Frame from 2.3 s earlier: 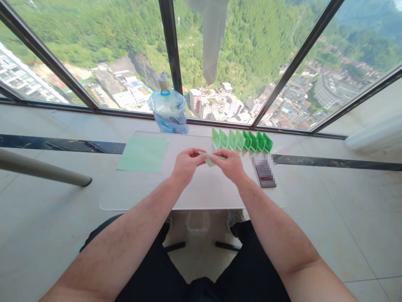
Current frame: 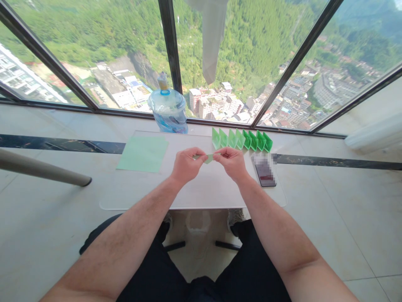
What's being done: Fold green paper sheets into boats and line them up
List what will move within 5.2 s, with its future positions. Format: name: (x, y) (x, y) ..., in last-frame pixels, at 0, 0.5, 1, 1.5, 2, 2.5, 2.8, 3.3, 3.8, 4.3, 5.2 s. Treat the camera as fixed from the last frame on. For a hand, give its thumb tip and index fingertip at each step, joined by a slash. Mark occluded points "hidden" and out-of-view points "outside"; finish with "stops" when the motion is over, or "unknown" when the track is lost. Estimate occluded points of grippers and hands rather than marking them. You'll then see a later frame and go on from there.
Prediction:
left hand: (206, 156)/(205, 158) (206, 156)/(204, 158) (210, 159)/(207, 163) (212, 165)/(219, 160) (217, 165)/(214, 155) (217, 165)/(211, 154) (214, 163)/(212, 153) (206, 162)/(208, 157) (205, 160)/(204, 161) (205, 158)/(203, 158) (208, 157)/(206, 156)
right hand: (213, 155)/(214, 155) (220, 149)/(216, 151) (217, 152)/(218, 157) (216, 152)/(215, 152) (211, 157)/(213, 151) (209, 158)/(211, 153) (211, 158)/(210, 154) (211, 159)/(211, 158) (214, 159)/(211, 156) (215, 157)/(212, 154) (216, 155)/(217, 153)

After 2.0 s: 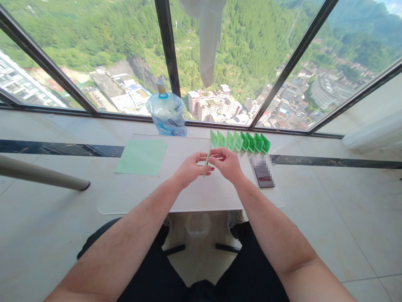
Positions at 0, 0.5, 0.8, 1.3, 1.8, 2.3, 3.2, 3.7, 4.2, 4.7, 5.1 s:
light green folded paper boat: (207, 163) (206, 161) (208, 160) (207, 160) (208, 160) (208, 158) (211, 156) (208, 154) (199, 158) (201, 160) (202, 161)
left hand: (215, 167)/(212, 157) (215, 168)/(209, 156) (212, 166)/(210, 155) (204, 164)/(206, 159) (203, 162)/(202, 163) (203, 161)/(202, 160) (206, 160)/(204, 159) (210, 155)/(206, 147) (204, 156)/(203, 151) (210, 159)/(208, 154) (206, 161)/(205, 158)

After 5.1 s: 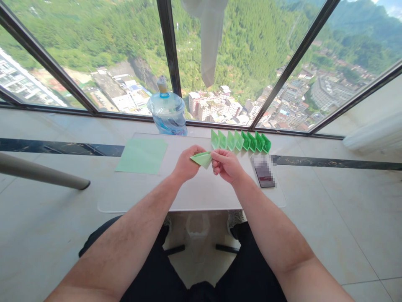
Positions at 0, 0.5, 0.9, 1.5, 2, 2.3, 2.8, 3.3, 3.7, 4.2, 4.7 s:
light green folded paper boat: (203, 159) (202, 157) (207, 156) (206, 154) (206, 155) (206, 156) (208, 157) (210, 157) (213, 157) (213, 157) (207, 159)
left hand: (207, 160)/(206, 157) (204, 158)/(205, 152) (206, 163)/(211, 147) (213, 159)/(211, 150) (212, 159)/(211, 157) (211, 159)/(209, 162) (210, 162)/(209, 163) (216, 162)/(210, 162) (217, 165)/(215, 164) (217, 166)/(214, 166) (206, 152)/(205, 153)

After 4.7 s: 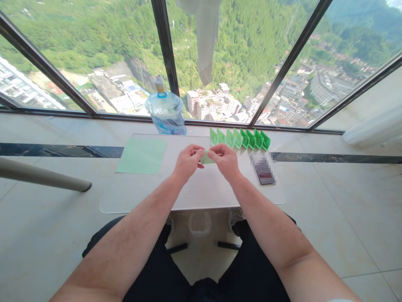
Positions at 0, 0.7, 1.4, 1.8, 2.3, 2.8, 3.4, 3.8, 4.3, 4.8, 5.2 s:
light green folded paper boat: (206, 158) (202, 157) (203, 159) (202, 157) (193, 154) (199, 164) (198, 167) (197, 164) (196, 165) (189, 158) (186, 158)
left hand: (205, 151)/(204, 152) (201, 147)/(201, 150) (206, 154)/(205, 156) (200, 147)/(199, 151) (187, 140)/(185, 143) (203, 149)/(199, 152) (205, 151)/(200, 153) (201, 148)/(196, 150) (196, 145)/(195, 150) (184, 140)/(190, 148) (172, 137)/(185, 148)
right hand: (208, 152)/(211, 152) (207, 152)/(207, 156) (206, 153)/(207, 155) (209, 150)/(211, 154) (203, 158)/(204, 160) (199, 158)/(201, 161) (198, 163)/(202, 169) (197, 167)/(198, 167) (195, 168)/(196, 169) (192, 169)/(192, 174) (188, 171)/(192, 174)

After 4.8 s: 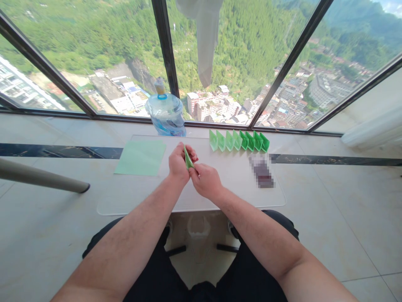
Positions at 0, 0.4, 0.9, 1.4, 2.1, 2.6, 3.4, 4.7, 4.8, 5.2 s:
light green folded paper boat: (188, 159) (186, 159) (198, 151) (198, 152) (210, 152) (205, 155) (205, 159) (211, 151) (211, 150) (216, 152)
left hand: (183, 142)/(189, 150) (172, 138)/(184, 149) (195, 146)/(194, 146) (197, 146)/(196, 147) (196, 153)/(192, 155) (201, 161)/(197, 149) (198, 164)/(194, 164) (203, 157)/(195, 157) (204, 158)/(196, 158) (208, 159)/(199, 159)
right hand: (191, 170)/(192, 176) (187, 173)/(191, 175) (197, 158)/(196, 161) (202, 155)/(204, 152) (212, 153)/(215, 158) (213, 160)/(213, 153) (213, 165)/(213, 161) (209, 158)/(210, 156) (210, 157)/(210, 154) (212, 154)/(211, 151)

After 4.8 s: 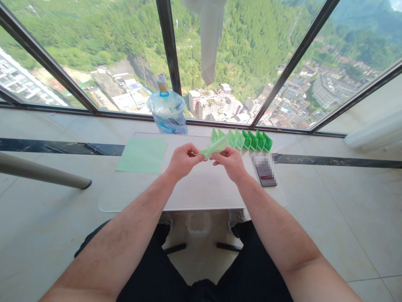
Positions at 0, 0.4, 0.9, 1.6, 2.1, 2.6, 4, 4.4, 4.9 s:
left hand: (206, 156)/(198, 156) (210, 158)/(201, 158) (214, 161)/(209, 161) (214, 160)/(207, 165) (214, 163)/(209, 167) (213, 163)/(208, 168) (210, 168)/(208, 173) (208, 172)/(206, 172) (210, 169)/(208, 172)
right hand: (212, 156)/(212, 152) (214, 153)/(214, 150) (212, 154)/(212, 155) (211, 155)/(215, 158) (213, 152)/(215, 157) (210, 155)/(215, 159) (216, 153)/(219, 157) (223, 147)/(226, 153) (217, 152)/(220, 157)

